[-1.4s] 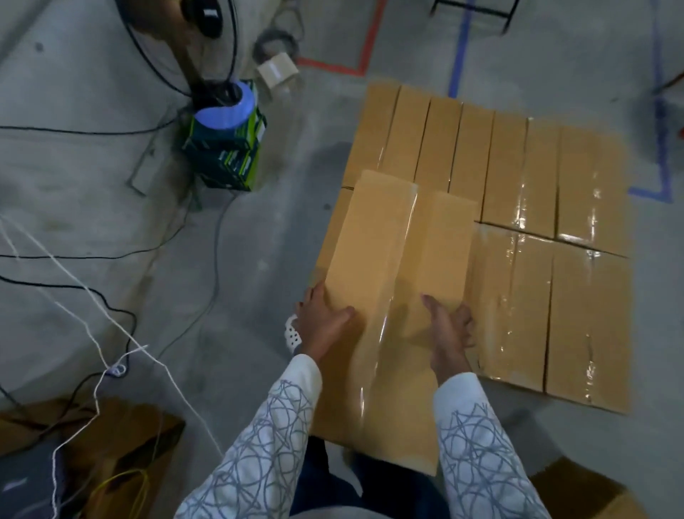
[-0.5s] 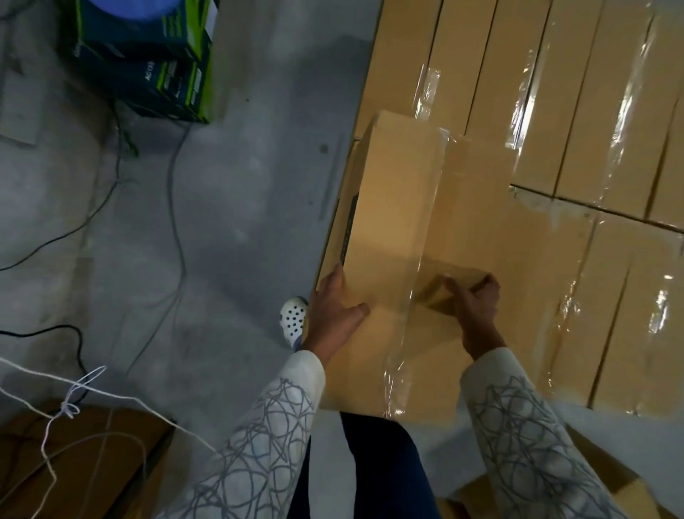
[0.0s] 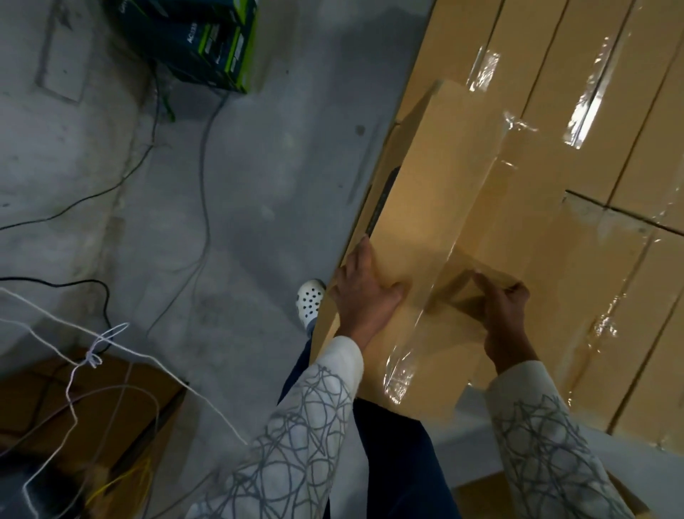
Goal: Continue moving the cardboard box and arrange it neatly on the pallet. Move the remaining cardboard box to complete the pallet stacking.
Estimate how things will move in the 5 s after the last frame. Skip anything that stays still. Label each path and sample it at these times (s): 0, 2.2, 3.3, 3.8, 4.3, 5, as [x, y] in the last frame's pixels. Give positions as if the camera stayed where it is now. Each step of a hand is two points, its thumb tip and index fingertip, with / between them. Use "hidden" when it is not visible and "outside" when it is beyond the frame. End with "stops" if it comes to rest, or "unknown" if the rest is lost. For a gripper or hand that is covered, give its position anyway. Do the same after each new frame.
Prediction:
taped brown cardboard box: [444, 257] [430, 285] [424, 278] stops
left hand: [407, 284]/[363, 235] [317, 346]/[322, 350] [312, 342]/[320, 335] [297, 421]/[311, 412] outside outside
right hand: [476, 275]/[495, 277] [399, 395]/[453, 391] [389, 400]/[450, 395] [389, 457]/[429, 449] outside outside

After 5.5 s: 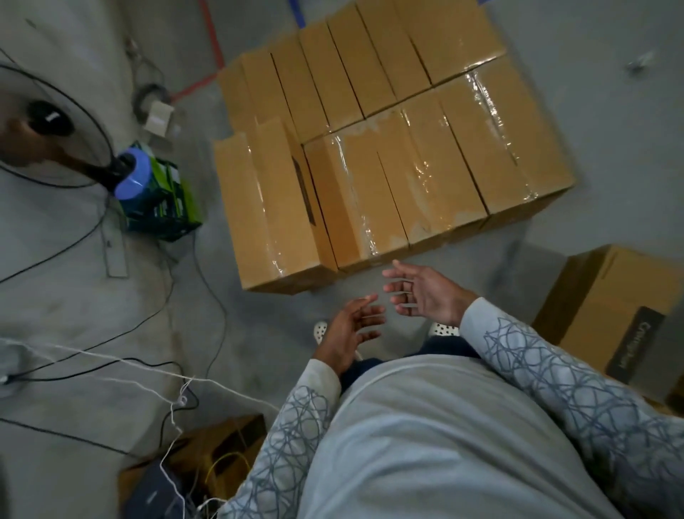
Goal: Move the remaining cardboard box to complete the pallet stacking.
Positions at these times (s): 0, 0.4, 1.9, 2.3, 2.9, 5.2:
left hand: [365, 300]/[376, 299] [341, 295]/[339, 276] unknown
right hand: [394, 263]/[383, 277] [371, 272]/[367, 251] [338, 274]/[335, 272] unknown

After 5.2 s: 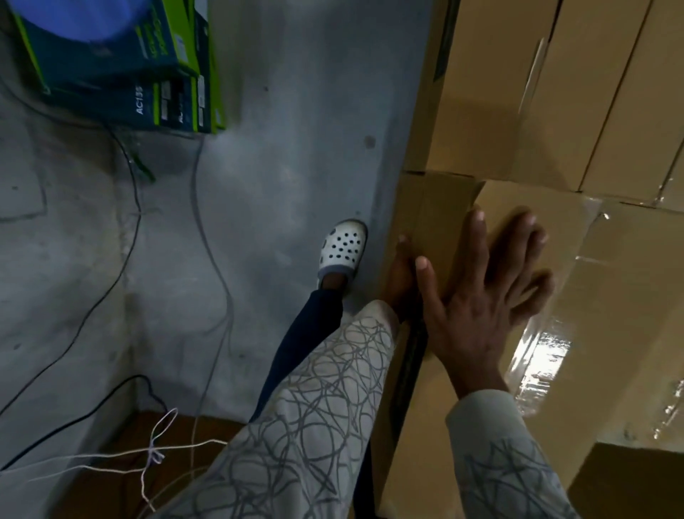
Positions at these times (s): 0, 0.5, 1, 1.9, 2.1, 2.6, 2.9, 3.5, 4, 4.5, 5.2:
taped brown cardboard box: hidden hidden [517, 390] [491, 383] stops
taped brown cardboard box: [631, 484] [631, 484] [631, 484] [631, 484] [631, 484] [631, 484] [631, 484] [631, 484] [629, 497] [581, 443] [572, 422]

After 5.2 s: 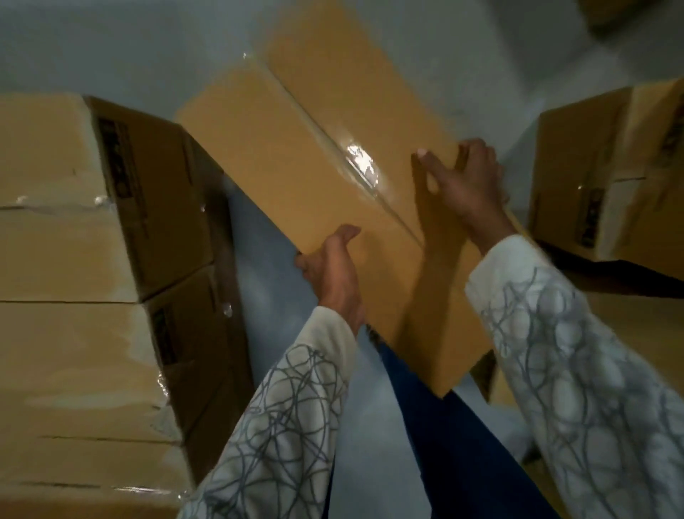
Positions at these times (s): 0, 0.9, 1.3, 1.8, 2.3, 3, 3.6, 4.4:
taped brown cardboard box: [358, 193] outside outside [98, 429] [109, 414] [75, 449] [38, 439] [45, 437]

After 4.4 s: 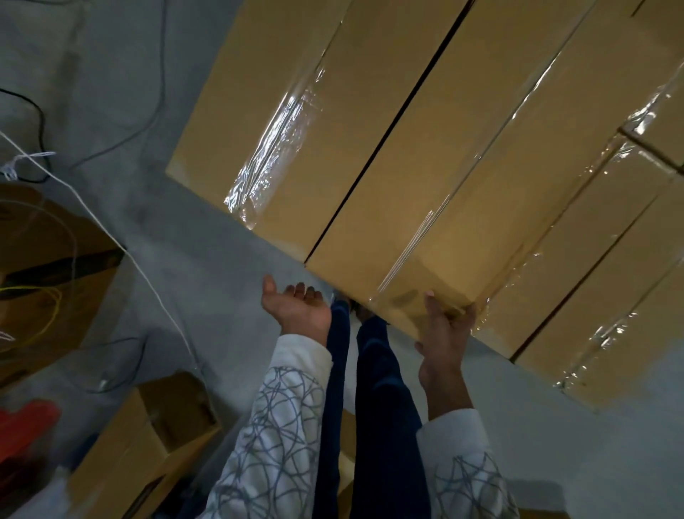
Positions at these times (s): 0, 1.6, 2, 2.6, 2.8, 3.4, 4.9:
taped brown cardboard box: [476, 166] [460, 185] [465, 177] [471, 166] [466, 168] [466, 171] [463, 182]
left hand: [274, 271]/[292, 277] [329, 250]/[336, 260] unknown
right hand: [427, 289]/[463, 292] [459, 107]/[502, 72] unknown

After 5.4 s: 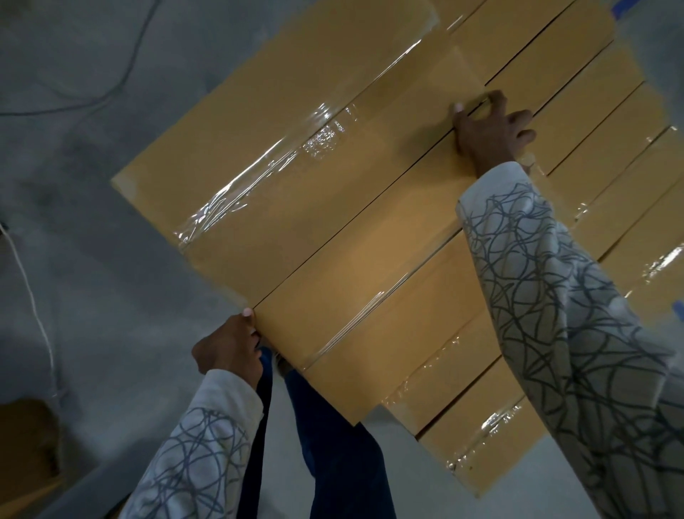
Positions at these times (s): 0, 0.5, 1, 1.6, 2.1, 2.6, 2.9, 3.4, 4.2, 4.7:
right hand: [459, 100]/[487, 93] [460, 106]/[489, 102] [406, 184]/[445, 160] [364, 428]/[404, 385] outside outside outside outside outside outside

